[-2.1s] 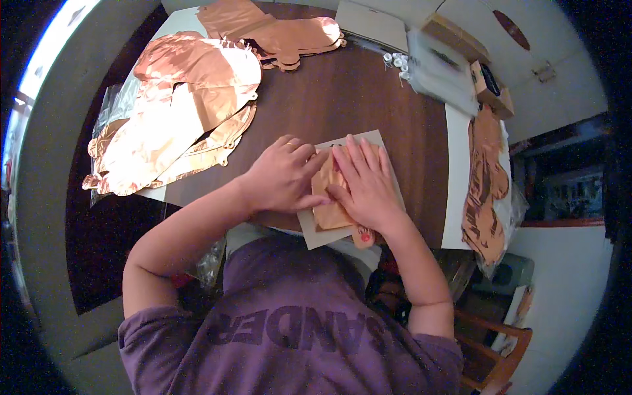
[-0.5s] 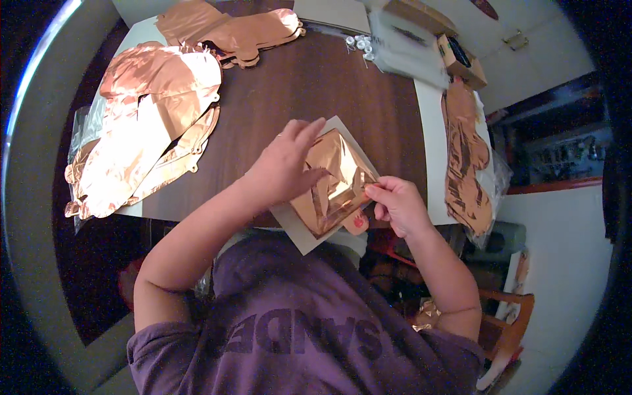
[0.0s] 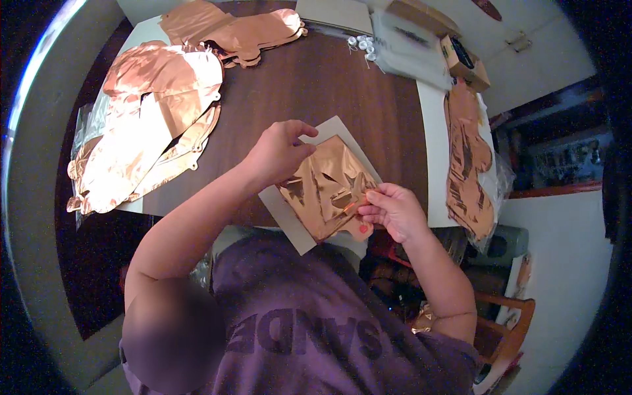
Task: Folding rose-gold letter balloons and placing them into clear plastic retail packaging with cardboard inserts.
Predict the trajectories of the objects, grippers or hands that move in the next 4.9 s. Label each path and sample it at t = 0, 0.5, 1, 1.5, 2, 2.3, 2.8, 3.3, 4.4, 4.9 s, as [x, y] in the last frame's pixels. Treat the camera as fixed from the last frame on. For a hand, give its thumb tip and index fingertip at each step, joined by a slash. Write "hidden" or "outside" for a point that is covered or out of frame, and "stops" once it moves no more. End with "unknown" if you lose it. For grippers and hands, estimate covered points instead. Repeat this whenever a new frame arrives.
folded rose-gold foil balloon: [329, 188] [322, 186] [316, 182] [312, 175] [312, 175] [310, 174] [300, 183] [296, 180] [314, 181] [313, 182]
cardboard insert with hang slot: [322, 186] [316, 182] [312, 179] [309, 177] [309, 177] [305, 177] [307, 177] [309, 177] [324, 185] [323, 183]
left hand: [311, 148]/[310, 135] [303, 143]/[297, 127] [287, 153]/[286, 140] [285, 143]/[283, 123] [291, 175]/[285, 154] [309, 202]/[283, 149] [307, 210]/[284, 153] [275, 213]/[239, 166] [303, 202]/[305, 151] [306, 205]/[297, 150]
right hand: [369, 190]/[364, 192] [362, 185]/[358, 187] [357, 179]/[351, 180] [346, 178]/[353, 176] [343, 180]/[356, 166] [342, 175]/[349, 153] [296, 176]/[295, 134] [295, 179]/[291, 135] [321, 177]/[335, 137] [315, 176]/[325, 133]

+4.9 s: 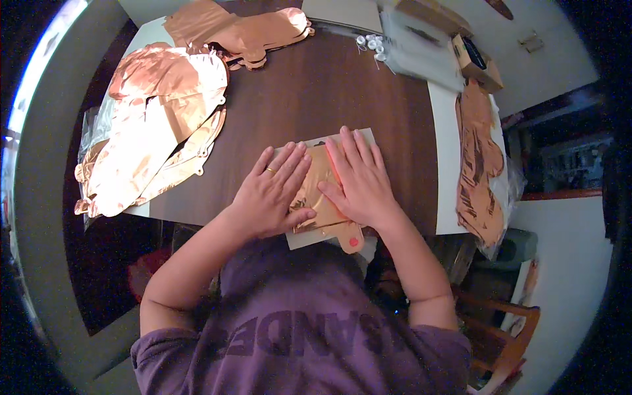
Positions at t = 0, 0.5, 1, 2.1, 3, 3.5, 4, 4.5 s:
folded rose-gold foil balloon: [320, 188] [320, 186] [319, 188] [324, 188] [333, 184] [333, 185] [335, 167] [335, 185]
left hand: [312, 211]/[304, 155] [313, 227]/[307, 161] [320, 224]/[301, 162] [304, 217]/[320, 192] [298, 210]/[320, 190] [286, 190]/[318, 175] [298, 177]/[321, 162] [305, 218]/[320, 189]
right hand: [322, 182]/[332, 138] [328, 179]/[339, 138] [326, 190]/[337, 147] [334, 178]/[340, 142] [405, 152]/[409, 150] [352, 258]/[354, 211] [341, 171]/[358, 150] [357, 172]/[361, 144]

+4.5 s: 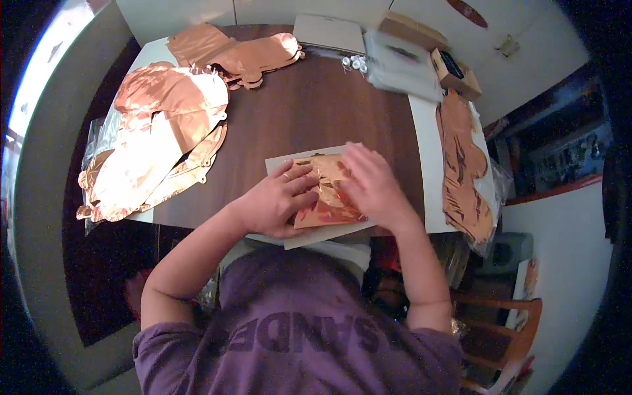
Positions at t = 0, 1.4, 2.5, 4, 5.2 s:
folded rose-gold foil balloon: [329, 192] [332, 202] [381, 215] [348, 245] [355, 237]
cardboard insert with hang slot: [322, 196] [322, 205] [378, 213] [342, 247] [350, 237]
clear plastic retail bag with warning text: hidden hidden [409, 67] [334, 148] [327, 160]
left hand: [302, 223]/[315, 196] [328, 240]/[321, 179] [391, 72]/[387, 67] [327, 181]/[327, 170] [322, 201]/[312, 198]
right hand: [349, 178]/[351, 153] [372, 198]/[377, 187] [388, 235]/[385, 238] [372, 248]/[363, 243] [368, 254]/[365, 260]

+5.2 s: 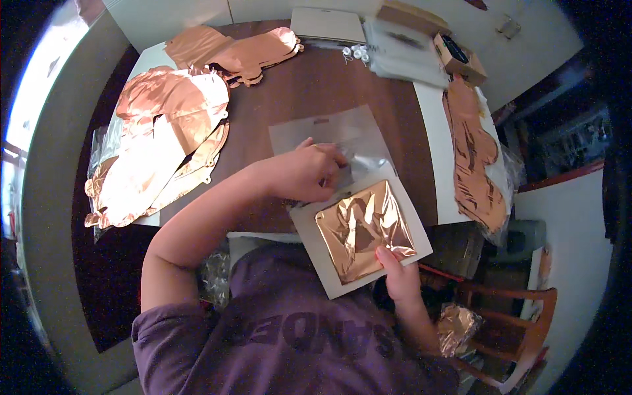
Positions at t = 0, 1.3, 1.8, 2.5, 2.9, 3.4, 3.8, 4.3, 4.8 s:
folded rose-gold foil balloon: [364, 231] [330, 218] [317, 257] [323, 229] [330, 211] [329, 206] [323, 202] [325, 194] [319, 193]
cardboard insert with hang slot: [359, 231] [325, 217] [313, 256] [318, 224] [324, 206] [323, 202] [319, 197] [320, 189] [315, 188]
clear plastic retail bag with warning text: [331, 153] [318, 166] [317, 218] [318, 221] [325, 205] [322, 200] [318, 196] [320, 189] [315, 188]
left hand: [328, 196]/[318, 193] [255, 181]/[242, 156] [286, 220]/[284, 202] [288, 274]/[258, 215] [294, 265]/[265, 212] [336, 192]/[321, 147] [311, 251]/[313, 203] [308, 237]/[314, 196] [301, 237]/[314, 203]
right hand: [378, 247]/[376, 254] [334, 244]/[330, 239] [397, 227]/[368, 218] [358, 276]/[383, 229] [367, 255]/[375, 235] [334, 244]/[324, 240] [336, 239]/[328, 240] [346, 243]/[342, 250] [352, 244]/[349, 212]

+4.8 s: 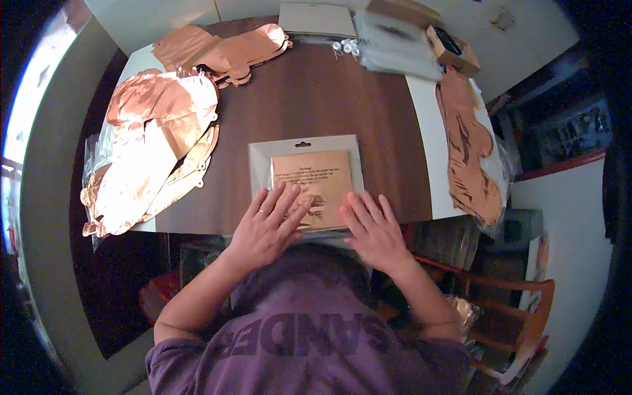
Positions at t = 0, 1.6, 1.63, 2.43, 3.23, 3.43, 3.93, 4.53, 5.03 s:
thin clear straw: hidden [321, 48] [318, 60] [356, 192] [361, 190] [364, 189] [365, 190] hidden hidden
left hand: [296, 235]/[307, 201] [313, 234]/[318, 206] [313, 233]/[317, 206] [302, 225]/[313, 212] [305, 232]/[311, 215] [330, 244]/[344, 220] [328, 239]/[348, 215] [331, 246]/[344, 222] [199, 260]/[201, 258]
right hand: [347, 239]/[343, 208] [323, 51]/[324, 47] [325, 60]/[327, 55] [361, 217]/[364, 205] [363, 219]/[369, 208] [369, 228]/[370, 212] [371, 229]/[375, 224] [348, 271]/[355, 265] [353, 239]/[358, 234]

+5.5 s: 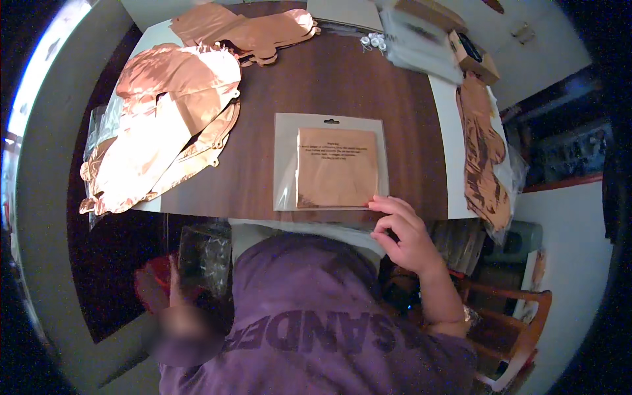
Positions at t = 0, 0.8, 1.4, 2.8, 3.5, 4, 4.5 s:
folded rose-gold foil balloon: [337, 169] [336, 182] [337, 187] [462, 244] hidden hidden hidden
cardboard insert with hang slot: [331, 164] [330, 177] [331, 181] [457, 245] hidden hidden hidden
clear plastic retail bag with warning text: [331, 164] [330, 177] [331, 181] [457, 245] hidden hidden hidden
left hand: [195, 269]/[190, 268] [288, 233]/[297, 217] [287, 227]/[281, 199] [276, 267]/[288, 255] [246, 243]/[254, 230] [174, 164]/[173, 144] [175, 154]/[166, 149]
right hand: [373, 235]/[380, 228] [373, 227]/[371, 212] [370, 216]/[389, 198] [457, 267]/[457, 267] [431, 229]/[433, 230] [339, 212]/[341, 208] [182, 138]/[179, 134]

